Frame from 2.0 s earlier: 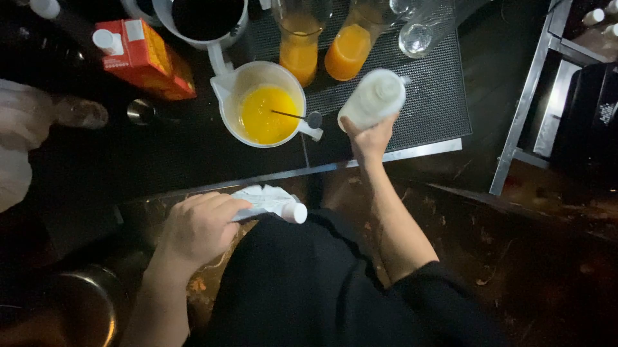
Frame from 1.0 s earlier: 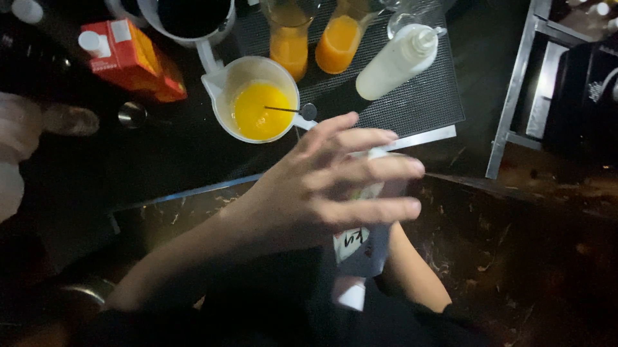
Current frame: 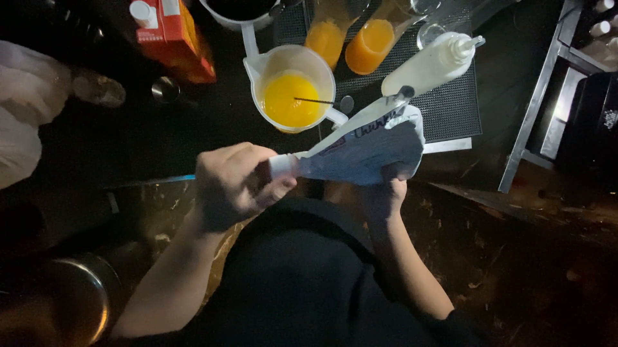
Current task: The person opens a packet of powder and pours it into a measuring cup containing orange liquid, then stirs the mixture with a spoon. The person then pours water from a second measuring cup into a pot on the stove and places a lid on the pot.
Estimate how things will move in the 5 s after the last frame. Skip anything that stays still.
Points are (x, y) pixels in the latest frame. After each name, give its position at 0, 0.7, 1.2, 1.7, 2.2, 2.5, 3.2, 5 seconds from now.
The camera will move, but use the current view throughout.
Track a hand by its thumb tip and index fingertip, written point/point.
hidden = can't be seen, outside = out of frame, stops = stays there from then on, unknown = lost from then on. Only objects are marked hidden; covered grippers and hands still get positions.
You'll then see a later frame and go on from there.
white spouted fruit pouch: (365, 147) (392, 93) (405, 74) (347, 66) (310, 79) (326, 62) (312, 41) (274, 24)
small white pouch cap: (280, 168) (214, 94) (216, 119) (248, 44) (279, 33) (269, 27) hidden hidden
left hand: (287, 181)/(280, 158) (217, 105)/(214, 90) (233, 117)/(213, 100) (278, 77)/(286, 29) (296, 46)/(294, 25) (253, 32)/(262, 15) (271, 38)/(259, 24) (232, 50)/(216, 26)
right hand: (392, 171)/(390, 176) (410, 143)/(413, 153) (464, 105)/(509, 95) (381, 66)/(430, 37) (338, 65)/(356, 33) (369, 42)/(399, 22) (377, 54)/(431, 12) unknown

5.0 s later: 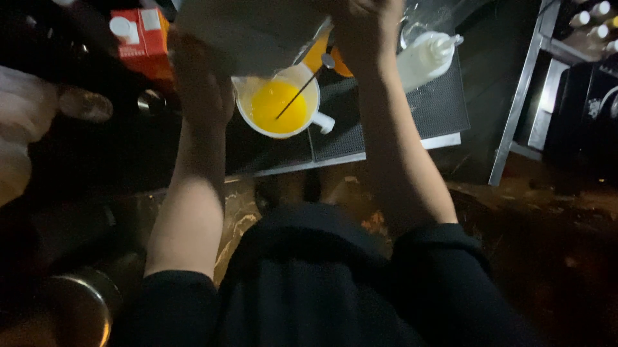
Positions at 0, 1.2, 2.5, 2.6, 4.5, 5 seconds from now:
white spouted fruit pouch: (256, 34) (286, 47) (283, 55) (282, 57) (294, 71) (345, 67)
left hand: (217, 61)/(199, 39) (233, 41)/(227, 48) (252, 40)/(258, 36) (252, 43)/(259, 43) (248, 45)/(254, 48) (170, 114)/(165, 104)

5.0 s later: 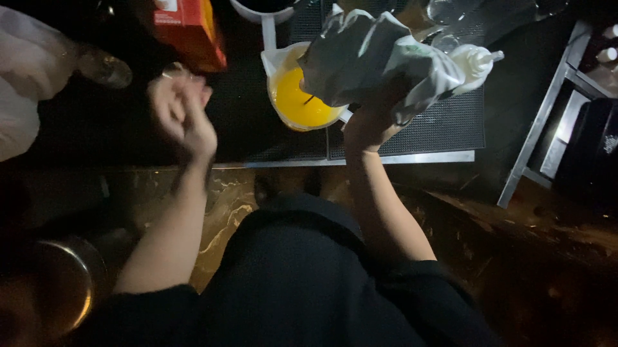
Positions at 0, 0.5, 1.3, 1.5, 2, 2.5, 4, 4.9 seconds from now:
white spouted fruit pouch: (377, 63) (391, 67) (467, 101) (461, 122) (422, 102) (427, 102) (394, 109) (390, 108)
small white pouch cap: hidden hidden hidden hidden hidden (281, 71) (349, 107) (329, 117)
plastic measuring cup of orange liquid: (302, 92) (302, 92) (302, 92) (302, 92) (308, 88) (347, 79) stops
long dark bar spoon with disc end: (310, 99) (310, 99) (310, 99) (310, 99) (333, 77) (372, 61) stops
left hand: (196, 86)/(192, 75) (238, 122)/(232, 112) (320, 184)/(325, 175) (308, 146)/(276, 123) (327, 132)/(283, 97) (299, 109)/(296, 90) (344, 109)/(342, 93) (328, 141)/(318, 108)
right hand: (393, 92)/(418, 85) (422, 83)/(402, 93) (449, 117)/(442, 115) (436, 136)/(433, 135) (409, 122)/(402, 123) (407, 120)/(404, 122) (408, 125)/(388, 113) (420, 126)/(400, 112)

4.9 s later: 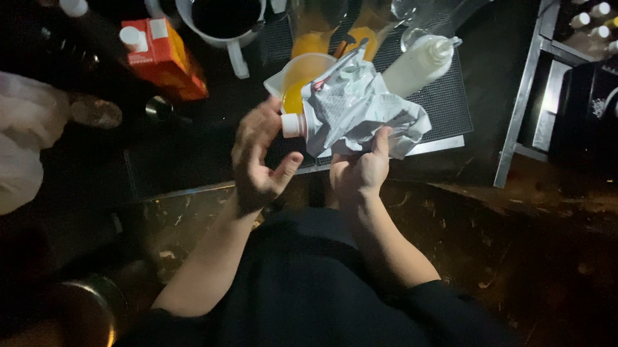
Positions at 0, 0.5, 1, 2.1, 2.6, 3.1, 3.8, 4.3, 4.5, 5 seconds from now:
white spouted fruit pouch: (359, 108) (344, 125) (266, 141) (221, 164) (232, 163) (249, 153) (232, 151) (236, 155) (233, 154) (228, 146)
small white pouch cap: (291, 125) (272, 147) (194, 180) (186, 185) (214, 189) (219, 165) (188, 149) (188, 153) (188, 151) (186, 136)
long dark bar spoon with disc end: (342, 48) (342, 48) (342, 48) (342, 48) (342, 48) (342, 48) (342, 48) (326, 76) (329, 99) (323, 98)
left hand: (298, 148)/(280, 118) (260, 143)/(263, 129) (217, 181)/(202, 177) (215, 200)/(168, 189) (231, 194)/(218, 176) (232, 173)/(221, 160) (207, 147)/(195, 136) (201, 154)/(186, 141) (204, 154)/(186, 146) (255, 164)/(260, 143)
right hand: (391, 120)/(370, 110) (379, 138)/(367, 132) (315, 155)/(322, 153) (270, 160)/(263, 174) (274, 165)/(271, 178) (279, 159)/(280, 173) (303, 132)/(296, 131) (336, 53)/(343, 47) (339, 77)/(345, 77) (318, 102)/(320, 101)

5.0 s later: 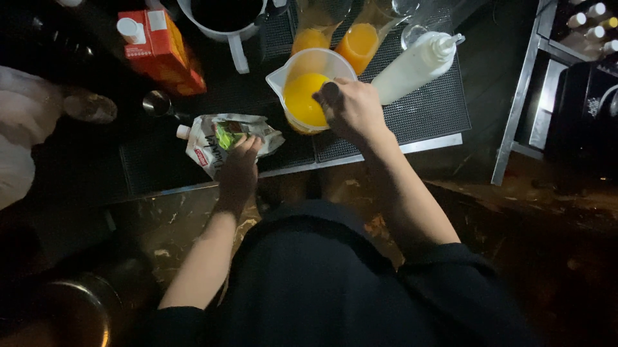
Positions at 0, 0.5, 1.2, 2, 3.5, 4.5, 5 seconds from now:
long dark bar spoon with disc end: (327, 94) (323, 79) (324, 73) (320, 84) (322, 87) (318, 91) (326, 88)
left hand: (255, 161)/(260, 140) (254, 164)/(260, 145) (298, 113)/(252, 72) (306, 102)/(263, 64) (303, 100)/(259, 63) (308, 99)/(272, 69) (301, 101)/(276, 75)
right hand: (321, 99)/(323, 98) (317, 81)/(317, 81) (318, 76)/(324, 81) (315, 86)/(322, 93) (322, 87)/(326, 94) (317, 95)/(323, 97) (322, 88)/(324, 95)

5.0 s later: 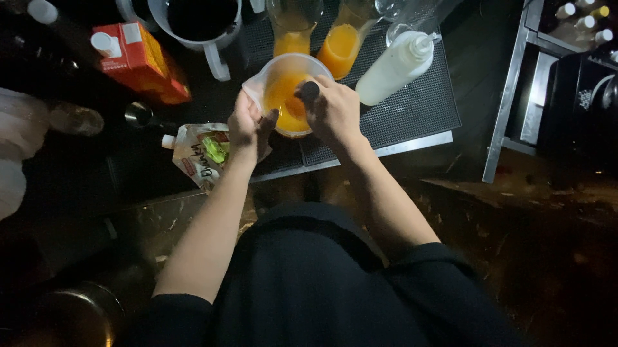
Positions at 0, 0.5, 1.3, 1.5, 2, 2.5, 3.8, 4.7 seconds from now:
right hand: (300, 92)/(303, 99) (300, 94)/(304, 99) (301, 92)/(306, 98) (301, 96)/(303, 101) (301, 92)/(301, 96) (304, 92)/(309, 98) (300, 88)/(301, 90) (307, 86)/(306, 87)

